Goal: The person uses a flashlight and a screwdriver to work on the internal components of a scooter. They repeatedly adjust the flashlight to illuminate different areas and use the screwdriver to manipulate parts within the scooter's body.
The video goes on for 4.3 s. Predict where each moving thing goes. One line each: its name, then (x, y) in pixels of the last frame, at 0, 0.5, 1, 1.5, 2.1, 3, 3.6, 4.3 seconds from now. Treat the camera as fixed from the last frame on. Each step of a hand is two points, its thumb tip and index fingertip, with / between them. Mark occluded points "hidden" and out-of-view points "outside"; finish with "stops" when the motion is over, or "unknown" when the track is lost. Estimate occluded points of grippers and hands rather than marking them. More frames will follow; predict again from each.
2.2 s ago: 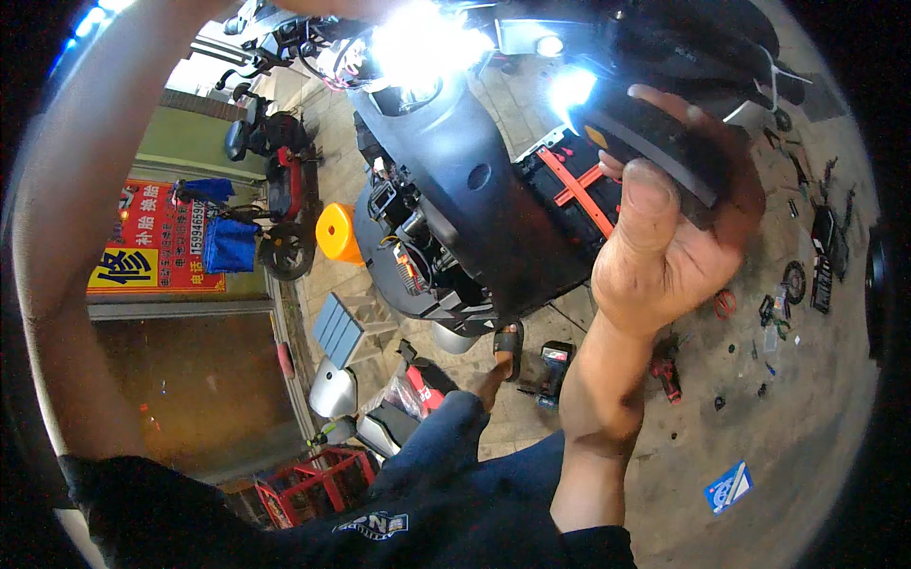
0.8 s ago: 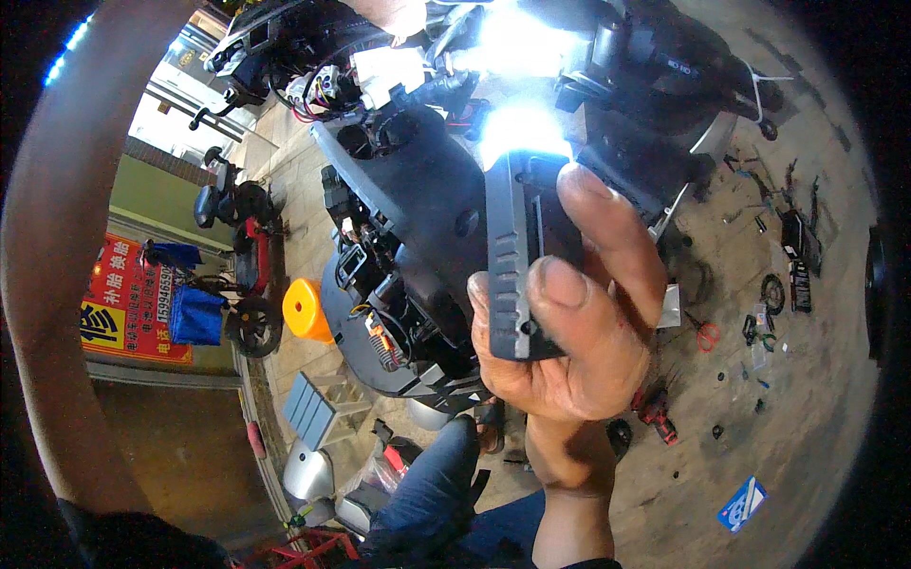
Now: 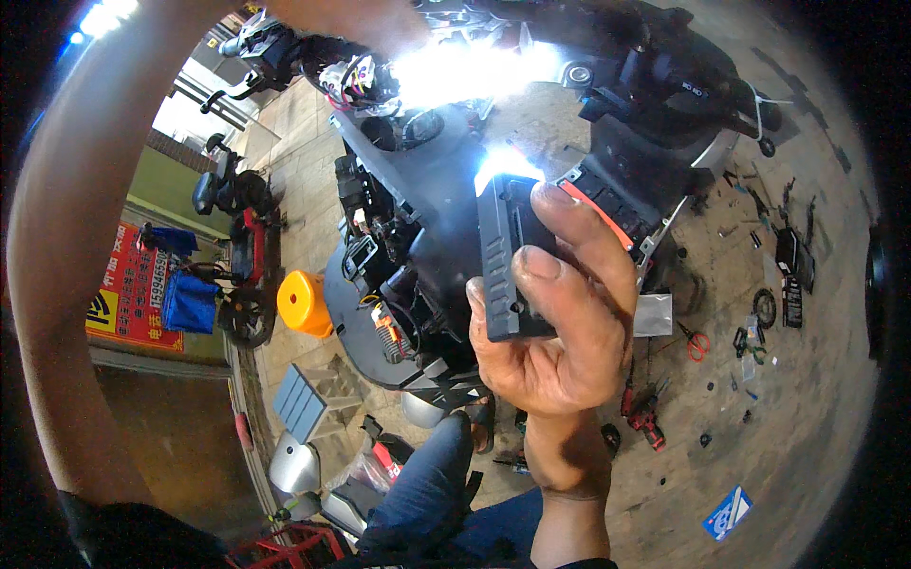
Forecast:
black flashlight: (512, 249) (526, 228) (528, 228) (634, 201) (715, 158) (747, 50) (747, 121) (774, 157)
black scooter handlebar assembly: (491, 54) (486, 42) (488, 42) (497, 51) (512, 64) (495, 65) (503, 80) (510, 74)
left hand: (429, 31)/outside (420, 12)/outside (411, 14)/outside (462, 48)/outside (504, 41)/outside (477, 59)/outside (478, 57)/outside (486, 42)/outside
right hand: (471, 298)/(518, 257) (479, 286)/(536, 233) (477, 273)/(528, 237) (575, 245)/(645, 194) (663, 217)/(740, 137) (729, 88)/(746, 15) (713, 183)/(771, 100) (755, 191)/(801, 124)

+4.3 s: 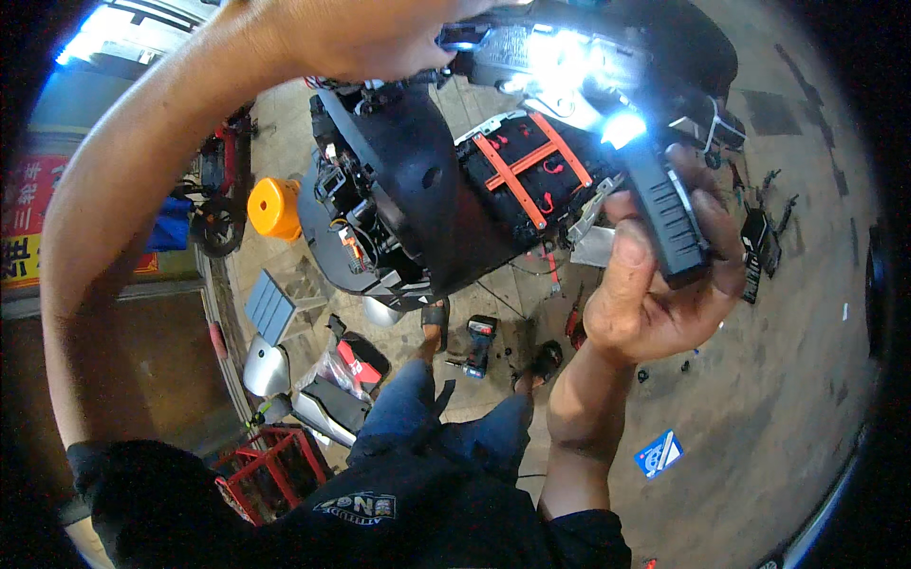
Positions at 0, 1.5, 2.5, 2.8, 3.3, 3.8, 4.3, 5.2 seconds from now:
black flashlight: (658, 202) (564, 247) (572, 242) (533, 238) (410, 233) (457, 270) (467, 256) (441, 227)
black scooter handlebar assembly: (477, 43) (472, 29) (468, 32) (451, 35) (451, 35) (454, 3) outside outside
left hand: (449, 33)/outside (436, 41)/outside (531, 47)/(520, 3) (278, 88)/(265, 42) (396, 211)/(445, 221) (420, 241)/(497, 286) (426, 222)/(507, 261) (398, 203)/(471, 215)
right hand: (626, 222)/(704, 183) (513, 266)/(573, 255) (533, 268)/(603, 240) (495, 264)/(542, 236) (470, 312)/(476, 242) (628, 26)/outside (646, 26)/(649, 15) (669, 35)/(671, 13)

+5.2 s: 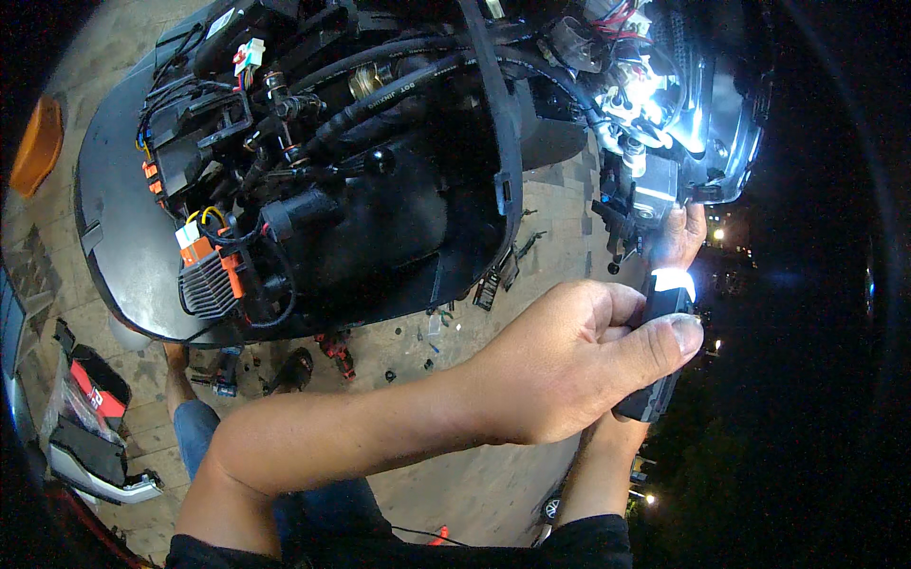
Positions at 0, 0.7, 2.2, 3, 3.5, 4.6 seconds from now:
black flashlight: (659, 346) (644, 346) (613, 358) (822, 303) (781, 212) hidden
black scooter handlebar assembly: (676, 92) (652, 101) (595, 54) (629, 53) (609, 4) outside
left hand: (682, 333)/(685, 344) (675, 325)/(660, 358) (637, 348)/(609, 323) (791, 321)/(809, 262) (796, 221)/(776, 191) (701, 237)/(684, 209)
right hand: (672, 200)/(669, 178) (652, 204)/(668, 167) (654, 215)/(631, 185) (683, 355)/(671, 289) (696, 378)/(686, 315) (711, 457)/(729, 389)

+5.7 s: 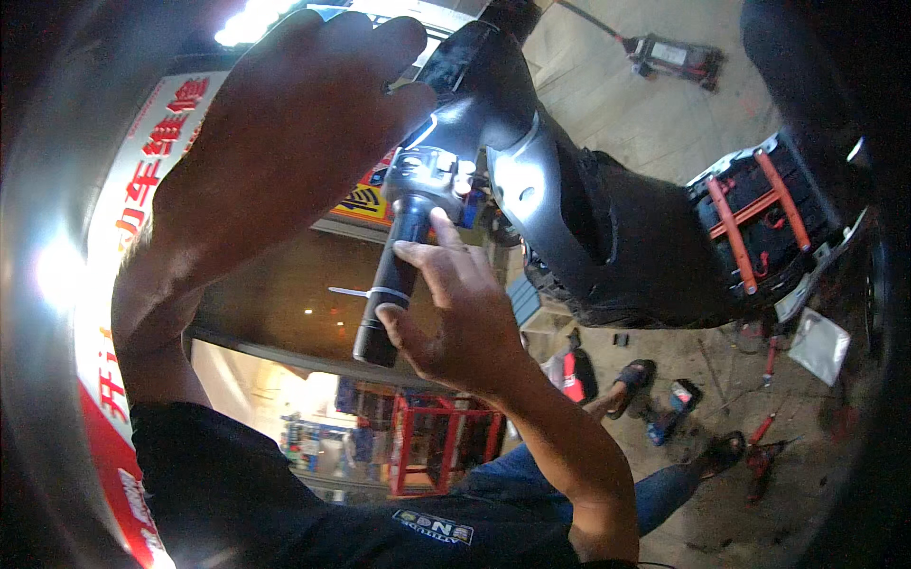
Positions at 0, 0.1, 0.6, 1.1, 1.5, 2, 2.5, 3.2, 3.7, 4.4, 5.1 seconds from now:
black flashlight: hidden (374, 134) (356, 203) (438, 258) (446, 273) (442, 249) (469, 252) (477, 259) (477, 251) (479, 231) (505, 257)
black scooter handlebar assembly: (453, 121) (438, 112) (456, 139) (525, 109) (558, 98) (541, 90) (526, 65) (519, 40) (533, 56) (550, 85) outside
left hand: (412, 95)/(423, 64) (347, 124)/(373, 86) (362, 213)/(349, 181) (440, 272)/(437, 241) (440, 285)/(450, 258) (442, 263)/(449, 238) (470, 266)/(472, 240) (474, 271)/(483, 247) (474, 267)/(480, 233) (477, 248)/(481, 213) (499, 285)/(511, 242)
right hand: (379, 310)/(411, 244) (389, 308)/(420, 239) (497, 200)/(518, 143) (494, 116)/(569, 90) (531, 100)/(584, 75) (508, 110)/(550, 99) (510, 115)/(530, 67) (475, 106)/(498, 80) (488, 122)/(499, 83) (521, 139)/(528, 84) (477, 93)/(512, 10)

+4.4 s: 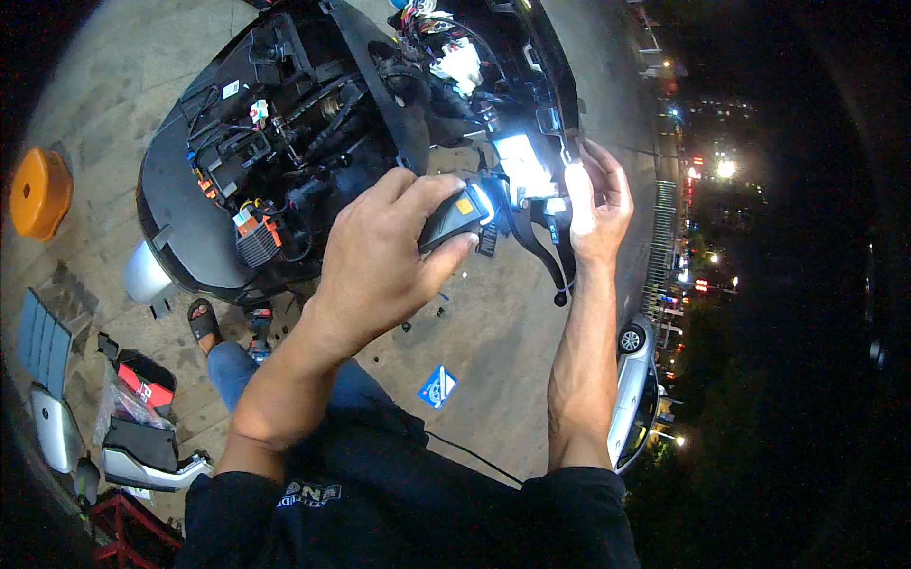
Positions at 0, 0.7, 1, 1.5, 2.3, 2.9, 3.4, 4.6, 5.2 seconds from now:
black flashlight: (453, 216) (445, 241) (450, 246) (471, 263) (470, 250) (416, 253) (431, 253) (385, 243) (364, 274)
black scooter handlebar assembly: (505, 78) (443, 77) (497, 61) (542, 56) (542, 58) (432, 65) (415, 66) (405, 23) (436, 30)
left hand: (457, 241)/(452, 189) (445, 274)/(438, 221) (447, 281)/(441, 232) (471, 292)/(463, 247) (474, 278)/(460, 232) (427, 263)/(410, 220) (444, 263)/(421, 211) (404, 254)/(377, 202) (383, 287)/(356, 230)
right hand: (569, 169)/(585, 147) (619, 180)/(625, 155) (639, 183)/(636, 168) (656, 186)/(641, 164) (654, 186)/(632, 160) (625, 186)/(607, 163) (613, 181)/(608, 167) (626, 162)/(608, 153) (591, 128)/(577, 120)

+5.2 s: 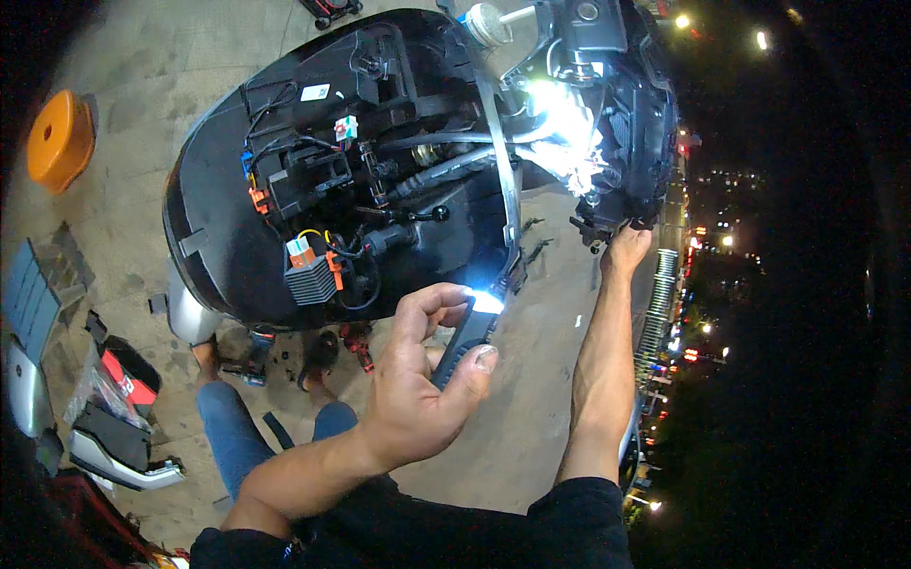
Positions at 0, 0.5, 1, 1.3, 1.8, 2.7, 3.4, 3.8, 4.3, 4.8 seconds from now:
black flashlight: (467, 339) (464, 374) (346, 403) (316, 396) (336, 428) (409, 117) (455, 119) stops
red-handled screwdriver: hidden hidden (354, 319) (348, 315) (384, 345) (519, 244) (450, 191) stops
black scooter handlebar assembly: (612, 121) (695, 165) stops
left hand: (488, 354)/(461, 290) (478, 388)/(461, 326) (356, 409)/(348, 399) (323, 397)/(312, 390) (345, 433)/(329, 418) (454, 105)/(445, 114) (484, 150)/(474, 152) (478, 150)/(470, 150) (475, 153)/(468, 151) (481, 149)/(474, 149)
right hand: (642, 210)/(628, 199) (500, 346)/(504, 339) (336, 367)/(339, 367) (328, 331)/(336, 331) (366, 361)/(368, 355) (495, 281)/(521, 282) (415, 218)/(431, 230) (420, 219)/(422, 226) (426, 226)/(417, 224) (419, 222)/(423, 226)

